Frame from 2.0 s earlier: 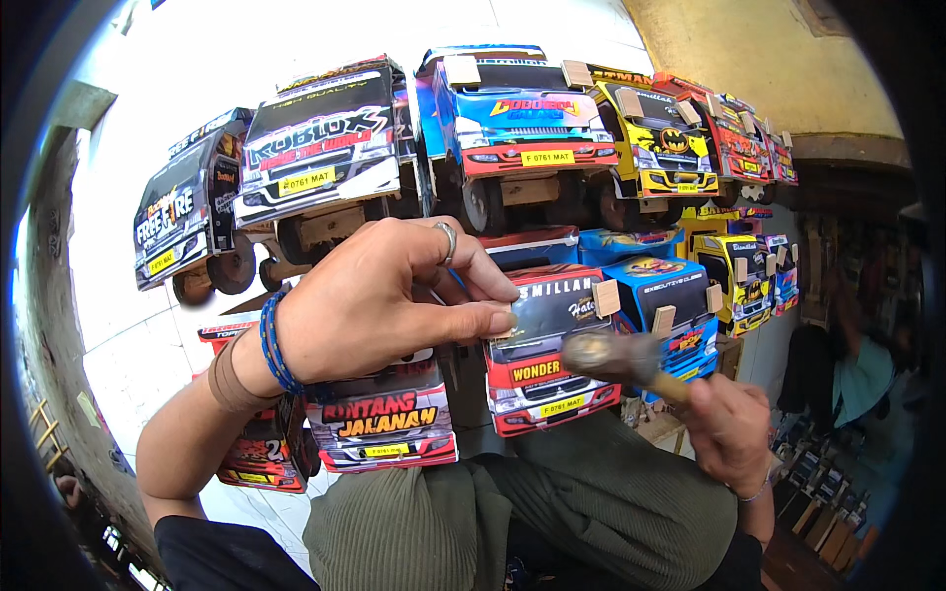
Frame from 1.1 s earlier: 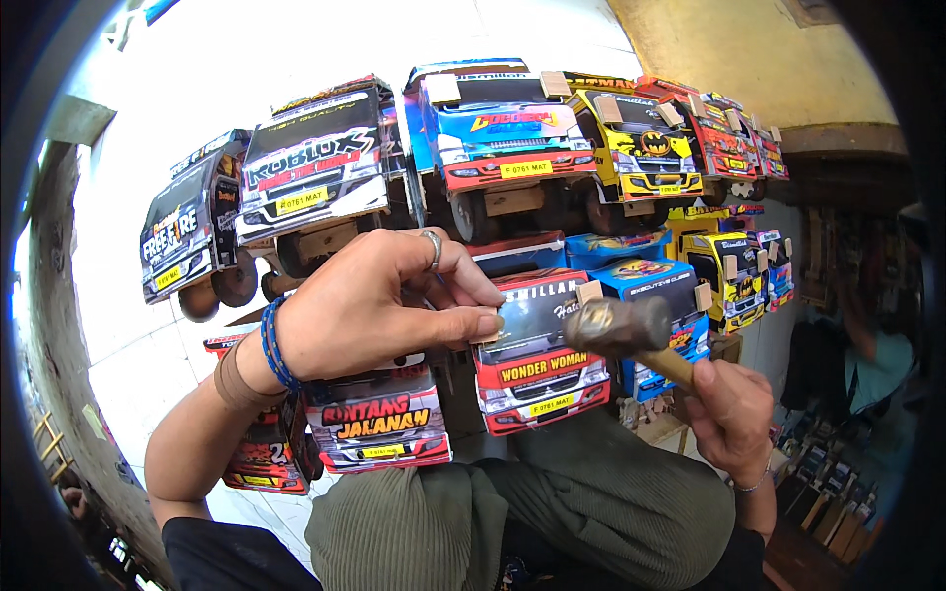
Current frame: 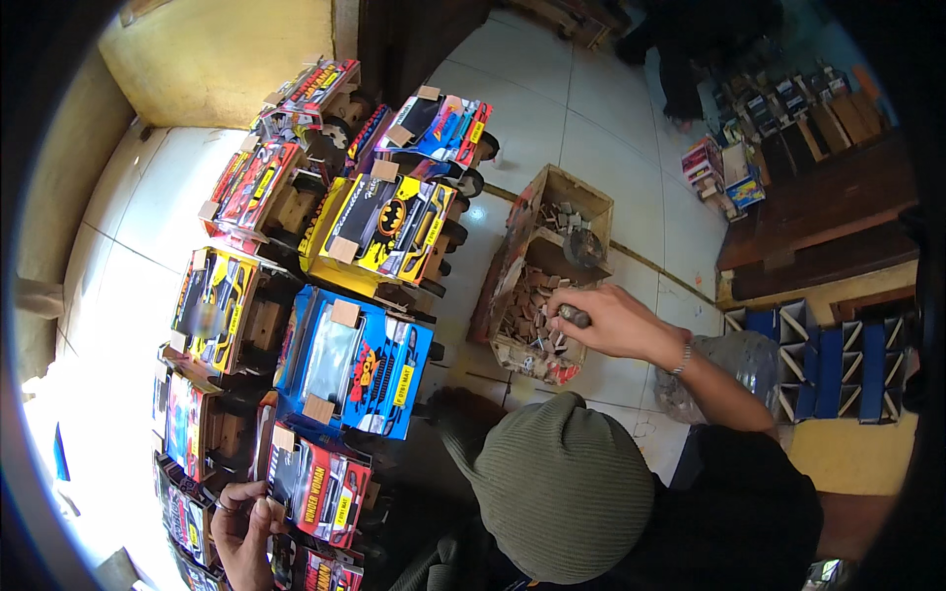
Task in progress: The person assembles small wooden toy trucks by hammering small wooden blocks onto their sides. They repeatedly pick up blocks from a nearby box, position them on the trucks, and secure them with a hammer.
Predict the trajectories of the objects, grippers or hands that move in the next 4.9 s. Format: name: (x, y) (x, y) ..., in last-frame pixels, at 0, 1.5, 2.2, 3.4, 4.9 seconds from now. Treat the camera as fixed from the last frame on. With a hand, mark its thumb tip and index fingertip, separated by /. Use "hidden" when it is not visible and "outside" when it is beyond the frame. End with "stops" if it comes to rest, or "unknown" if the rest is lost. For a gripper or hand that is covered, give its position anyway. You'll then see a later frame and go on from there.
wooden-handled hammer: (576, 316) (580, 348) (310, 501) (722, 199) (343, 445)
small wooden mirror block: hidden (400, 441) (209, 565) (307, 544) (303, 538)
left hand: (259, 498)/(259, 489) (344, 533)/(279, 433) (190, 580)/(191, 525) (292, 541)/(298, 525) (289, 534)/(290, 520)
right hand: (561, 325)/(562, 313) (480, 426)/(474, 384) (416, 564)/(264, 468) outside (404, 485)/(329, 441)

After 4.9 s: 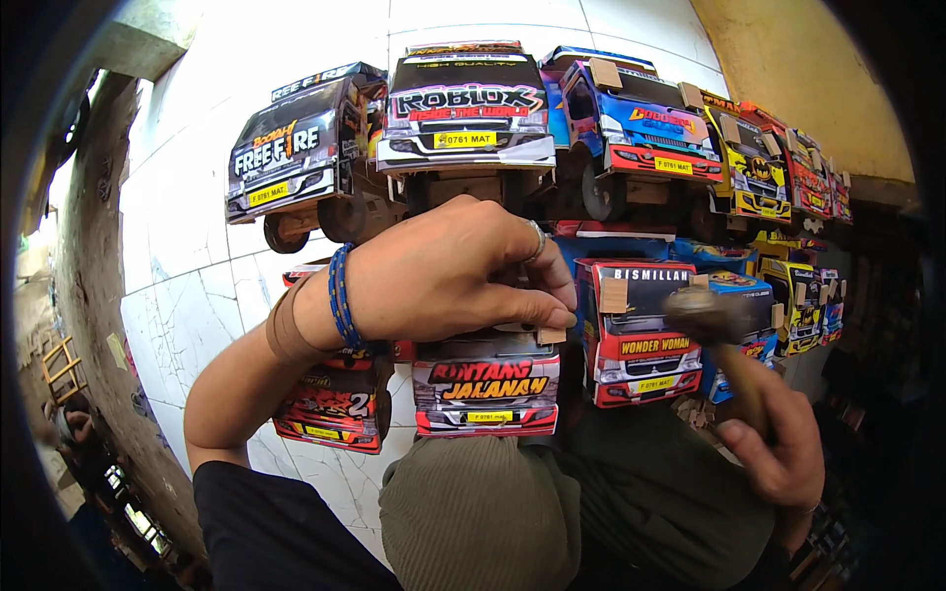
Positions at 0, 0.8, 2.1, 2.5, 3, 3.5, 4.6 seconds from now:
wooden-handled hammer: (735, 369) (662, 354) (607, 368) (611, 355) (597, 379) (604, 382) (631, 351)
right hand: (721, 436)/(725, 350) (690, 420)/(685, 354) (673, 423)/(643, 354) (679, 414)/(652, 342) (662, 409)/(621, 373) (660, 405)/(618, 378) (689, 406)/(662, 350)

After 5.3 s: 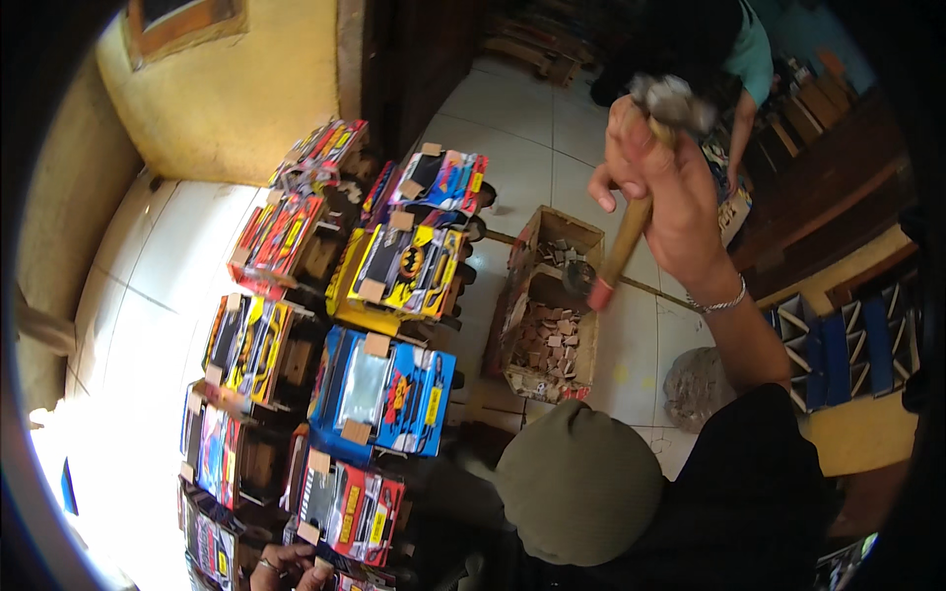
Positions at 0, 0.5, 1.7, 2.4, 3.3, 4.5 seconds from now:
wooden-handled hammer: (633, 225) (664, 269) (619, 271) (629, 254) (617, 247) hidden
small wooden mirror block: hidden hidden hidden hidden (570, 239) outside
left hand: (319, 569)/(309, 553) (309, 571)/(297, 553) (275, 568)/(268, 554) (272, 578)/(265, 564) (284, 590)/(273, 572) outside
right hand: (628, 110)/(594, 107) (578, 241)/(572, 239) (542, 283)/(528, 274) (566, 264)/(564, 261) (573, 238)/(573, 240) outside/(394, 9)

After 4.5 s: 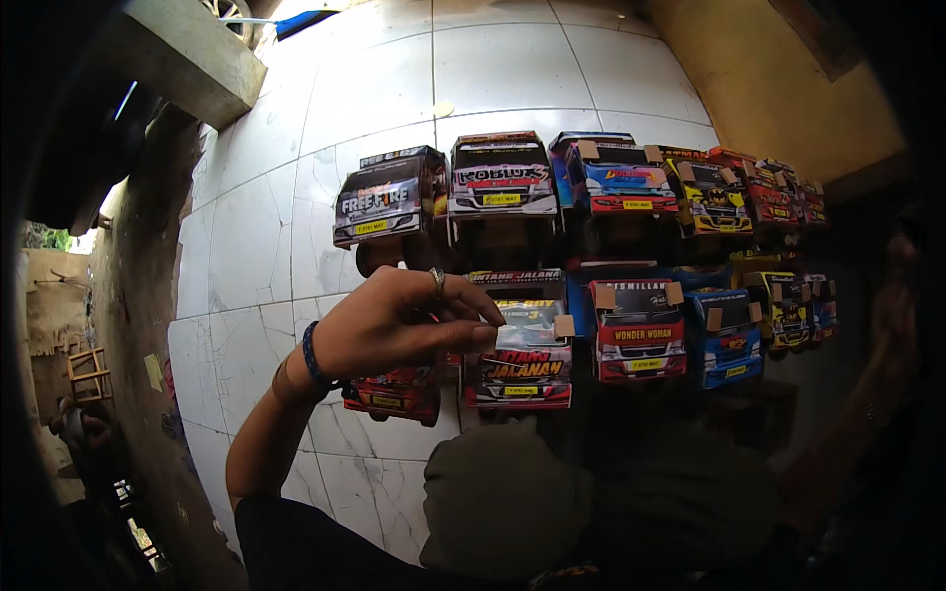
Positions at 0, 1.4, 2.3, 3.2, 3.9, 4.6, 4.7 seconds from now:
wooden-handled hammer: hidden (705, 338) (596, 379) (622, 376) (650, 369) (622, 398) (632, 394)
left hand: (486, 332)/(500, 311) (475, 324)/(474, 324) stops

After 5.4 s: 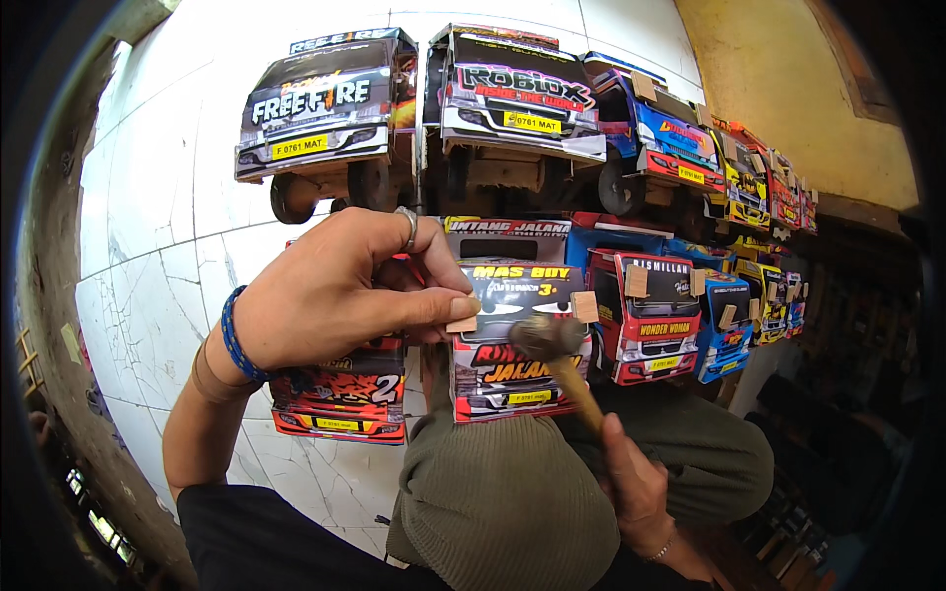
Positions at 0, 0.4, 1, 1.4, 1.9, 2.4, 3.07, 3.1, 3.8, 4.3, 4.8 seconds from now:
wooden-handled hammer: (573, 384) (646, 408) (610, 397) (847, 424) (787, 539) (699, 446) (674, 444) (678, 445) (749, 471) (709, 448) (659, 438)
small wooden mirror block: hidden hidden hidden hidden hidden hidden hidden hidden (729, 448) (712, 415) hidden
left hand: (467, 304)/(448, 305) (467, 306)/(452, 307) (466, 302)/(450, 304) (467, 303)/(451, 297) (441, 296)/(438, 250) (521, 300)/(505, 265) (562, 458)/(569, 421) (561, 466)/(570, 426) (705, 490)/(727, 427) (640, 518)/(639, 469) (594, 542)/(606, 487)
right hand: (613, 465)/(622, 419) (612, 466)/(644, 427) (607, 467)/(620, 414) (773, 472)/(816, 408) (860, 517)/(872, 495) (693, 441)/(694, 441) (645, 420)/(648, 414) (648, 419)/(652, 413) (733, 460)/(743, 446) (706, 429)/(717, 420) (649, 388)/(656, 386)

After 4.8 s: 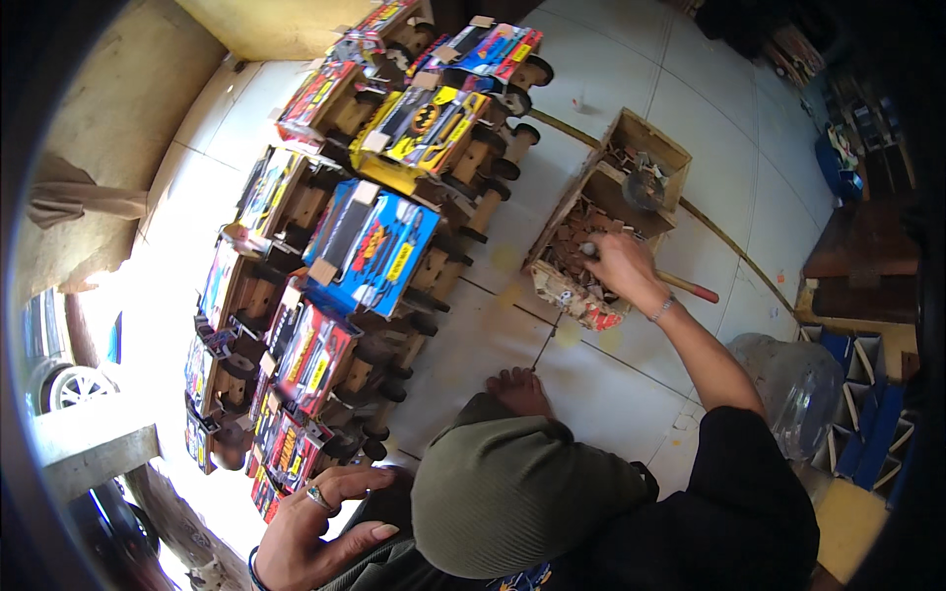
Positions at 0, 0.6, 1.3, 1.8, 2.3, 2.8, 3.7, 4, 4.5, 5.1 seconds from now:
wooden-handled hammer: (658, 275) (528, 367) (691, 285) (665, 280) (653, 295) (310, 470) (537, 299) (630, 258) (561, 304) (295, 383)
small wooden mirror block: hidden hidden hidden hidden (580, 242) (269, 483) (223, 472) (256, 481) (276, 478) (278, 481)
left hand: (402, 535)/(385, 483) (307, 536)/(305, 510) (292, 565)/(278, 537) (296, 543)/(285, 508) (298, 541)/(284, 502) (260, 508)/(259, 455) (211, 477)/(219, 449) (244, 480)/(255, 461) (269, 479)/(276, 461) (272, 478)/(273, 462)
right hand: (583, 261)/(592, 247) (452, 382)/(439, 329) (619, 247)/(623, 221) (599, 239)/(605, 218) (596, 237)/(603, 233) (304, 496)/(293, 475) (627, 49)/outside (568, 13)/outside (427, 90)/(406, 46) (247, 425)/(264, 241)

